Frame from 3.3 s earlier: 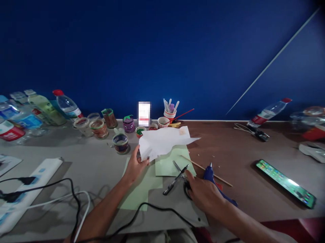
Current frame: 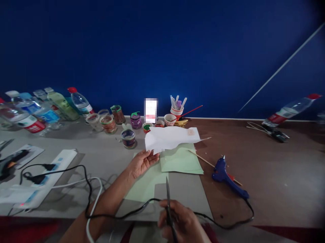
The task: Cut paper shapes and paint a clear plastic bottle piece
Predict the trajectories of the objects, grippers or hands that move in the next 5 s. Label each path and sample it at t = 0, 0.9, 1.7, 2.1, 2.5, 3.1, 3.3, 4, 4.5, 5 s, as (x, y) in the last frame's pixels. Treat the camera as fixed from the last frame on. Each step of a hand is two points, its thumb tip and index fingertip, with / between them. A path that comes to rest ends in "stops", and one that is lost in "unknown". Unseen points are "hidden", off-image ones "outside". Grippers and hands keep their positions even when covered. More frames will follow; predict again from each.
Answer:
black-handled scissors: (169, 206) (152, 186) (159, 184) (164, 181) (166, 178) (168, 170) (170, 164) (175, 159) (170, 164) (172, 170)
notched light green paper sheet: (146, 182) (128, 177) (114, 190) (119, 185) stops
left hand: (151, 151)/(151, 151) (128, 183)/(131, 181) (98, 195)/(103, 187) (138, 164)/(136, 160) (150, 152)/(148, 149) unknown
right hand: (153, 224)/(153, 203) (149, 197)/(145, 185) (154, 192)/(151, 180) (157, 186)/(157, 176) (157, 184)/(158, 175) (160, 177)/(160, 170) (164, 170)/(162, 165) (169, 164)/(167, 160) (168, 172)/(164, 164) (172, 177)/(169, 178)

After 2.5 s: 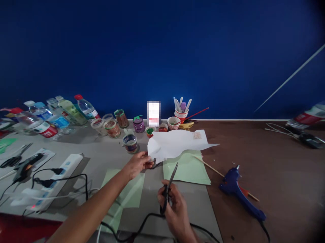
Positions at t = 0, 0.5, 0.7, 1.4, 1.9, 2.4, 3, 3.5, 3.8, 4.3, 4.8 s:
white paper sheet: (177, 143) (176, 141) (175, 140) (176, 142) (176, 141) (173, 140) (176, 141) (176, 142) (176, 143) (172, 143) (169, 145)
black-handled scissors: (169, 188) (172, 180) (173, 173) (179, 167) (174, 172) (175, 179) (172, 179) (170, 175) (170, 171) (172, 174) (175, 175)
right hand: (159, 194)/(161, 184) (162, 187)/(163, 178) (166, 180)/(165, 173) (173, 172)/(171, 167) (172, 180)/(168, 171) (175, 188)/(173, 187) (170, 188)/(168, 186) (164, 183)/(165, 183) (166, 175)/(166, 180) (169, 176)/(168, 182) (172, 181)/(168, 178)

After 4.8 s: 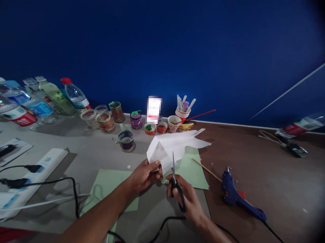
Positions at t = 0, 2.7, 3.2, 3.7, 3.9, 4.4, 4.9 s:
black-handled scissors: (175, 180) (169, 184) (169, 185) (174, 191) (174, 191) (172, 185) (170, 182)
left hand: (162, 162)/(160, 169) (173, 175)/(172, 174) (172, 174)/(170, 179) (169, 171)/(167, 171) (167, 170)/(166, 172) (165, 168)/(164, 170) (164, 168)/(164, 172)
right hand: (173, 187)/(165, 182) (163, 184)/(160, 178) (162, 184)/(159, 185) (165, 192)/(165, 192) (168, 200)/(168, 196) (169, 194)/(166, 190) (167, 190)/(164, 186)

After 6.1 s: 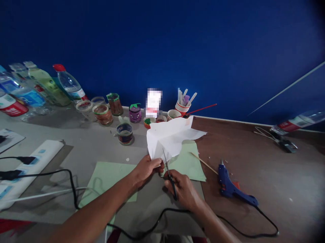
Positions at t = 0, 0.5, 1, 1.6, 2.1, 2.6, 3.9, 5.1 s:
black-handled scissors: (169, 174) (169, 174) (170, 174) (169, 174) (168, 177) (164, 175) (163, 176) (191, 178)
left hand: (164, 162)/(164, 165) (164, 161)/(163, 165) (163, 162)/(163, 164) (163, 159)/(162, 160) (164, 155)/(161, 155) (166, 157)/(165, 157) (165, 158)/(164, 160) (162, 157)/(160, 154)
right hand: (165, 181)/(166, 183) (165, 180)/(166, 184) (165, 181)/(167, 185) (166, 182)/(167, 184) (163, 185)/(162, 181) (160, 180)/(161, 179) (159, 178)/(159, 175) (190, 191)/(185, 186)

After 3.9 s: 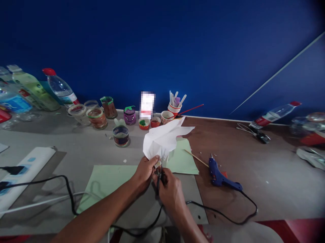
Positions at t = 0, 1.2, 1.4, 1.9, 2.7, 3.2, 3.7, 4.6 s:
white paper sheet: (164, 139) (161, 135) (162, 133) (163, 134) (162, 130) (162, 130) (161, 131) (156, 129)
black-handled scissors: (160, 173) (186, 171) (174, 159) (165, 159) (169, 161) (172, 165) (174, 169) (168, 163)
left hand: (162, 155)/(161, 158) (159, 155)/(157, 153) (157, 156)/(155, 153) (150, 152)/(148, 152) (151, 149)/(150, 148) (152, 149)/(148, 152) (149, 147)/(149, 152) (150, 144)/(146, 153)
right hand: (157, 175)/(156, 173) (186, 182)/(181, 179) (171, 166)/(169, 164) (165, 167)/(160, 165) (170, 171)/(164, 168) (174, 174)/(165, 170) (174, 179)/(168, 174) (168, 169)/(159, 160)

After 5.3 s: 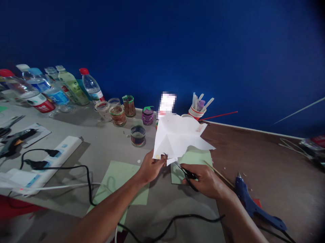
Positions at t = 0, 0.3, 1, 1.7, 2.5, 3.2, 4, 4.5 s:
white paper sheet: (179, 136) (181, 137) (181, 140) (179, 140) (176, 136) (179, 137) (182, 143) (182, 142)
black-handled scissors: (185, 173) (186, 173) (188, 173) (186, 175) (183, 174) (190, 189) (189, 196) (188, 196)
left hand: (169, 157)/(164, 160) (169, 157)/(166, 166) (170, 162)/(167, 167) (163, 152)/(161, 164) (163, 150)/(162, 161) (167, 154)/(163, 159) (172, 163)/(171, 161) (171, 160)/(169, 164)
right hand: (185, 178)/(175, 168) (186, 177)/(177, 166) (195, 176)/(181, 168) (194, 179)/(180, 170) (180, 184)/(174, 176) (190, 202)/(183, 194) (187, 207)/(181, 202) (187, 202)/(177, 198)

